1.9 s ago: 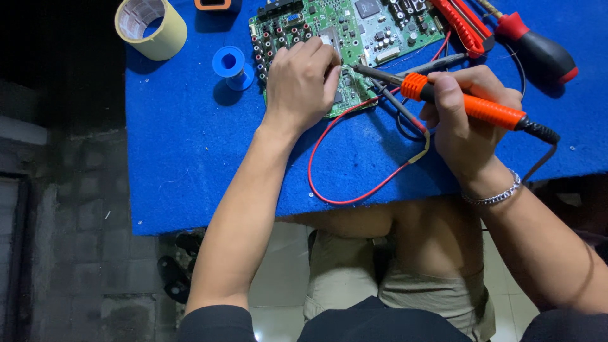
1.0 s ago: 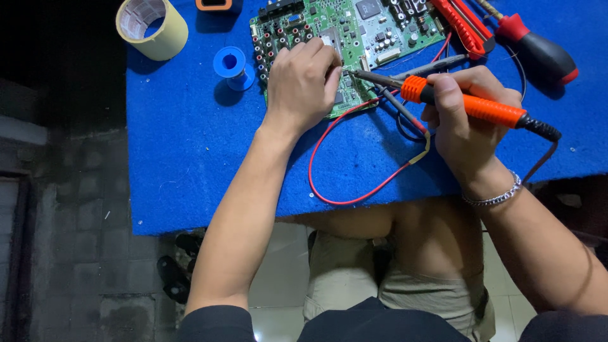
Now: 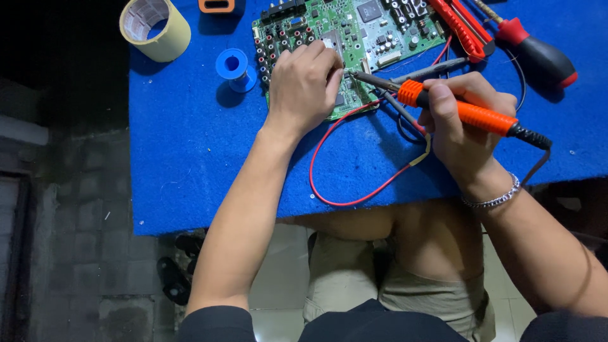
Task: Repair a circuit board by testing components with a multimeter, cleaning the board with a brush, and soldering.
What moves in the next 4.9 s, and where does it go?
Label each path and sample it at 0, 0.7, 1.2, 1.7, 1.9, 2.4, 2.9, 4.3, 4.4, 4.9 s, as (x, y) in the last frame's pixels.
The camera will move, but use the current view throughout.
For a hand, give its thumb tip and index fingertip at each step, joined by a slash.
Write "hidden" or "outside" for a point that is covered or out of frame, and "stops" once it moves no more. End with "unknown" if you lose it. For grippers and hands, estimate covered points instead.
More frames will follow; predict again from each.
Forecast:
orange soldering iron: (454, 109) outside outside outside outside stops
long thin wire: hidden outside outside outside outside (349, 13) (352, 9) outside (343, 1) outside
left hand: (340, 69)/(335, 70) (337, 70)/(332, 70) (339, 70)/(335, 71) (335, 52)/(335, 55) (340, 49)/(339, 53) (346, 53)/(343, 54) (348, 55)/(345, 45) (340, 53)/(342, 55) (338, 52)/(338, 55) (320, 41)/(318, 43)
right hand: (437, 83)/(426, 90) outside outside outside outside (350, 3)/(352, 18) outside/(355, 14) outside outside outside

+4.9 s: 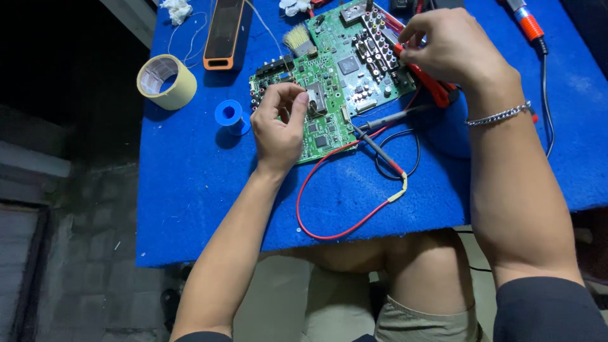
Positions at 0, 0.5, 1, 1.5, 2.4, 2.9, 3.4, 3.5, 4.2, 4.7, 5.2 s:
green circuit board with black RCA jacks: (306, 106) (306, 106) (306, 106) (303, 106) (301, 89) (300, 99) (298, 109) (297, 109) (302, 111) stops
green circuit board with silver tuner: (364, 60) (364, 60) (364, 60) (366, 57) (383, 35) (361, 60) (358, 73) stops
red utility knife: (429, 81) (429, 81) (429, 81) (429, 81) (430, 87) (408, 101) (397, 156) stops
yellow-handled cutting pliers: hidden hidden hidden hidden (336, 26) (336, 26) (336, 26) (336, 26) (334, 5) outside outside
long thin wire: (277, 46) (215, 70) (328, 50) (277, 16) (236, 53) (243, 35) outside (279, 15) (251, 23) (237, 20) (274, 5)
left hand: (304, 95)/(303, 97) (271, 90)/(271, 90) (302, 101)/(297, 91) (327, 106)/(325, 105) (288, 90)/(301, 97) (298, 95)/(306, 101) (316, 99)/(310, 108) (316, 100)/(310, 106) (291, 98)/(295, 106) (291, 102)/(298, 108) (313, 101)/(314, 106)
right hand: (402, 53)/(403, 40) (356, 72)/(357, 53) (402, 14)/(391, 2) (386, 66)/(402, 32) (399, 16)/(408, 3) (389, 54)/(397, 38) (396, 53)/(400, 57) (379, 36)/(383, 37) (332, 12)/(348, 7) outside (388, 7)/(409, 4)

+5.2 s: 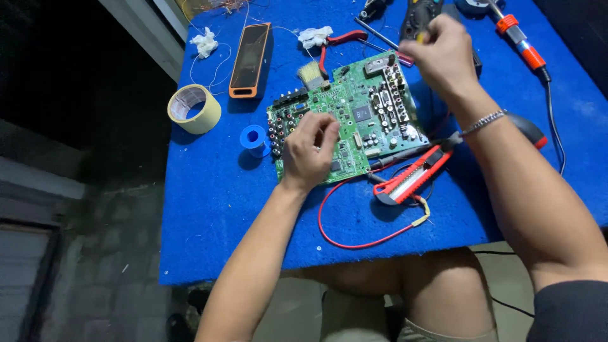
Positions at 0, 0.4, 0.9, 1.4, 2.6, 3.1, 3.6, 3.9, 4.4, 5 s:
yellow-handled cutting pliers: (422, 38) (406, 62) (396, 40) (363, 92) (351, 91) (349, 97) stops
long thin wire: (302, 43) (326, 28) (322, 57) (303, 62) (315, 42) (317, 43) (306, 51) stops
left hand: (335, 125)/(335, 129) (332, 110)/(332, 117) (330, 98)/(336, 99) (321, 96)/(327, 92) (330, 99)/(324, 76) (331, 100)/(326, 78) (323, 93)/(330, 91) (319, 91)/(327, 92) stops
right hand: (401, 43)/(420, 41) (393, 82)/(406, 70) (389, 47)/(382, 35) (351, 96)/(377, 95) (353, 101)/(372, 102) (348, 104)/(369, 105) stops

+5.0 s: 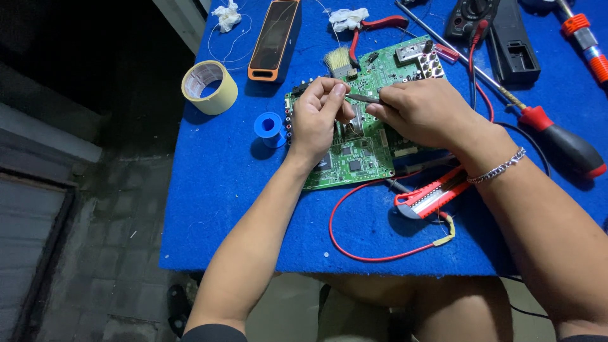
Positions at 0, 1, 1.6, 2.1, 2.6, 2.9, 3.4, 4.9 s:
yellow-handled cutting pliers: (373, 100) (375, 100) (384, 86) (408, 60) (407, 67) (410, 65) (408, 64) (382, 101)
long thin wire: (337, 36) (339, 36) (328, 25) outside (245, 49) (272, 98) stops
left hand: (342, 85)/(349, 89) (344, 86)/(351, 91) (330, 83)/(338, 88) (330, 89)/(331, 91) (241, 95)/(243, 97) (260, 92)/(199, 51) (368, 103)/(362, 92) (355, 99)/(354, 99)
right hand: (371, 108)/(397, 110) (372, 108)/(395, 112) (382, 92)/(409, 104) (400, 71)/(428, 88) (398, 75)/(426, 89) (398, 74)/(426, 88) (396, 74)/(424, 89) (380, 104)/(411, 110)

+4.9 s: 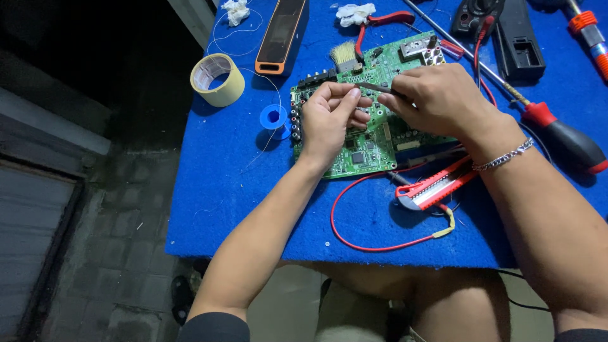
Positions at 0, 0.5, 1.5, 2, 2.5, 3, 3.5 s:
yellow-handled cutting pliers: (382, 89) (390, 88) (376, 78) (436, 31) (450, 37) (455, 85) (466, 77)
left hand: (357, 91)/(357, 91) (355, 88)/(355, 92) (357, 76)/(357, 81) (364, 91)/(367, 95) (364, 91)/(367, 93) (361, 86)/(366, 84) (367, 96)/(365, 90)
right hand: (382, 96)/(412, 102) (376, 95)/(406, 102) (375, 80)/(403, 99) (431, 36)/(455, 70) (440, 43)/(463, 64) (453, 48)/(475, 54) outside/(599, 10)

